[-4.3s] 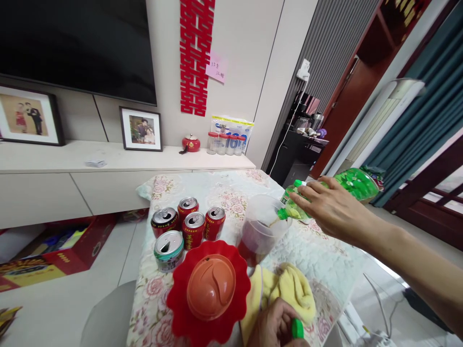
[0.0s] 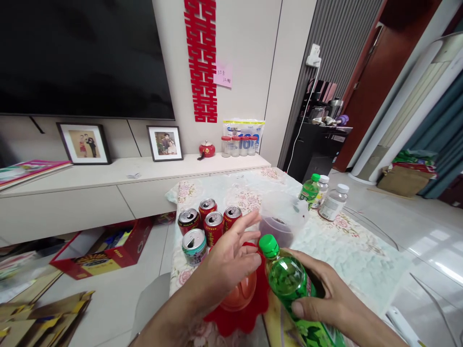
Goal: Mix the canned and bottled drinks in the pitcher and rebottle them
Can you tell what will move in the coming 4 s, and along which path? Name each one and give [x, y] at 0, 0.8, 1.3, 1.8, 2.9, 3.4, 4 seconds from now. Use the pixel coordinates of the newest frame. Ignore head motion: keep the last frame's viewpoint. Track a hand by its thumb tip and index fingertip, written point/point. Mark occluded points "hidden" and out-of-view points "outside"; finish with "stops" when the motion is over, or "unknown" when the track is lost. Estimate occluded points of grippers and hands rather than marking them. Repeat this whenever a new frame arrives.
green plastic tea bottle: [300, 298] [208, 166] [227, 190] [226, 198] [231, 200] stops
green bottle cap: [268, 245] [182, 115] [225, 164] [225, 182] [231, 182] stops
clear bottle with white and red label: [333, 203] [333, 203] [333, 203] [332, 202] [365, 298] [338, 306] [320, 297]
white bottle cap: [343, 188] [343, 188] [343, 188] [340, 186] hidden hidden [325, 240]
left hand: [267, 253]/[258, 214] [220, 158]/[207, 144] [235, 184]/[224, 174] [232, 201]/[226, 192] [373, 257]/[385, 236] [352, 267]/[328, 228] [318, 236]/[289, 236]
right hand: [294, 315]/[268, 251] [326, 280]/[311, 246] [338, 211]/[346, 208] [324, 202]/[338, 199] [365, 335]/[314, 268] [330, 330]/[294, 261] [311, 316]/[289, 266]

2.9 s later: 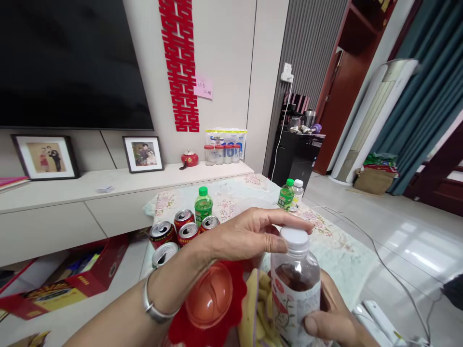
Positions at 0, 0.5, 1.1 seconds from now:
clear bottle with white and red label: [295, 292] [272, 306] [262, 299]
left hand: [305, 253]/[320, 233] [292, 265]/[282, 230] [273, 239]/[249, 241]
right hand: [308, 328]/[275, 270] [280, 329]/[257, 265] [266, 318]/[254, 271]

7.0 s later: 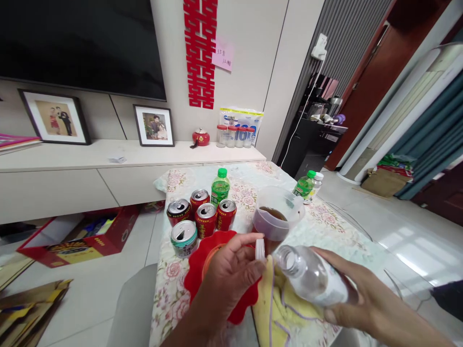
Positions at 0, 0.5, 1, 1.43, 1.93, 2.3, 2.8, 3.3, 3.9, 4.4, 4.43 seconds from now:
clear bottle with white and red label: [318, 279] [307, 282] [304, 285] [302, 286] [299, 298] [259, 205] [262, 172] [251, 204] [251, 204] [264, 205] [264, 205]
white bottle cap: [260, 250] [268, 258] [265, 260] [267, 262] [266, 271] [198, 169] [254, 151] [251, 185] [252, 188] hidden hidden
green plastic tea bottle: [303, 187] [303, 187] [303, 187] [303, 187] [303, 187] [303, 187] [303, 187] [303, 187] [306, 185] [326, 201] [332, 203]
green bottle cap: [311, 173] [311, 173] [311, 173] [311, 173] [311, 173] [311, 173] [311, 173] [311, 173] [311, 174] [334, 181] [340, 182]
left hand: [268, 261]/[264, 239] [276, 269]/[279, 244] [274, 268]/[278, 254] [272, 271]/[283, 259] [290, 300]/[286, 257] [232, 182]/[231, 146] [257, 160]/[255, 149] [250, 190]/[251, 185] [242, 196]/[254, 188] [271, 175]/[279, 176] [277, 176]/[286, 177]
right hand: [321, 305]/[298, 249] [307, 317]/[283, 267] [302, 314]/[278, 261] [297, 313]/[280, 257] [290, 334]/[268, 264] [307, 305]/[291, 253] [322, 210]/[325, 205] [302, 190]/[311, 188] [297, 190]/[303, 190] [306, 204]/[313, 203] [309, 208]/[316, 205]

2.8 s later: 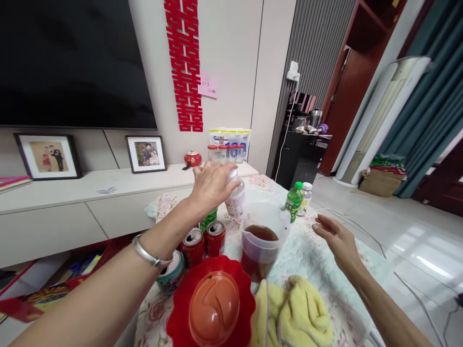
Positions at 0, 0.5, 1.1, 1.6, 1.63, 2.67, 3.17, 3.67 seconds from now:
clear bottle with white and red label: [234, 196] [236, 225] [236, 225] [237, 229] [237, 229] [237, 229] [237, 229] hidden
white bottle cap: [232, 173] [239, 204] [238, 207] hidden hidden [236, 213] [236, 213] hidden
green plastic tea bottle: [293, 201] [293, 201] [293, 197] [307, 215] [312, 217] outside outside [309, 346]
green bottle cap: [299, 185] [299, 185] [298, 185] [315, 192] [320, 194] hidden hidden hidden
left hand: [237, 181]/[236, 169] [238, 209]/[239, 203] [229, 217]/[242, 206] [252, 194]/[261, 193] [258, 194]/[268, 194] [321, 264]/[310, 250] [297, 259]/[289, 243] [266, 230]/[254, 236]
right hand: [312, 222]/[316, 216] [294, 202]/[303, 199] [289, 202]/[295, 201] [296, 217]/[304, 215] [299, 221]/[307, 217] outside/[280, 268] outside/[277, 279] [304, 337]/[288, 286]

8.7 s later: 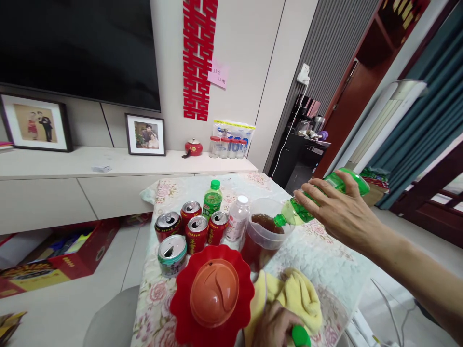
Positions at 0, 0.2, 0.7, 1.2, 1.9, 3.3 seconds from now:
green plastic tea bottle: [323, 198] [325, 200] [331, 279] [302, 313] [293, 311] [236, 149]
green bottle cap: [300, 336] [296, 330] [258, 263] [260, 263] [257, 265] [212, 114]
left hand: outside/[296, 333] outside/[296, 325] [260, 266]/[258, 254] [266, 270]/[266, 253] [259, 270]/[268, 256] [230, 120]/[223, 107]
right hand: [326, 200]/[299, 195] [327, 205]/[300, 196] [328, 288]/[310, 243] outside/[274, 286] outside/[272, 280] [324, 284]/[314, 258]

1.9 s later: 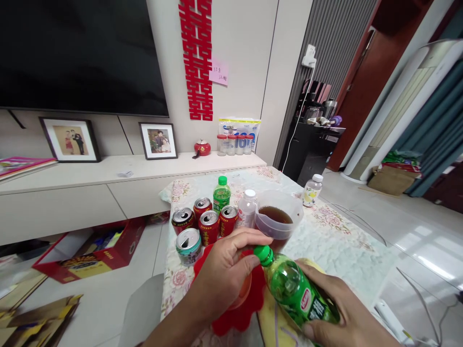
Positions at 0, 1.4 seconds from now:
green plastic tea bottle: [302, 296] [235, 143]
green bottle cap: [262, 253] [209, 112]
left hand: [264, 257]/[273, 244] [226, 116]/[220, 104]
right hand: [302, 330]/[281, 268] [337, 273]/[326, 248]

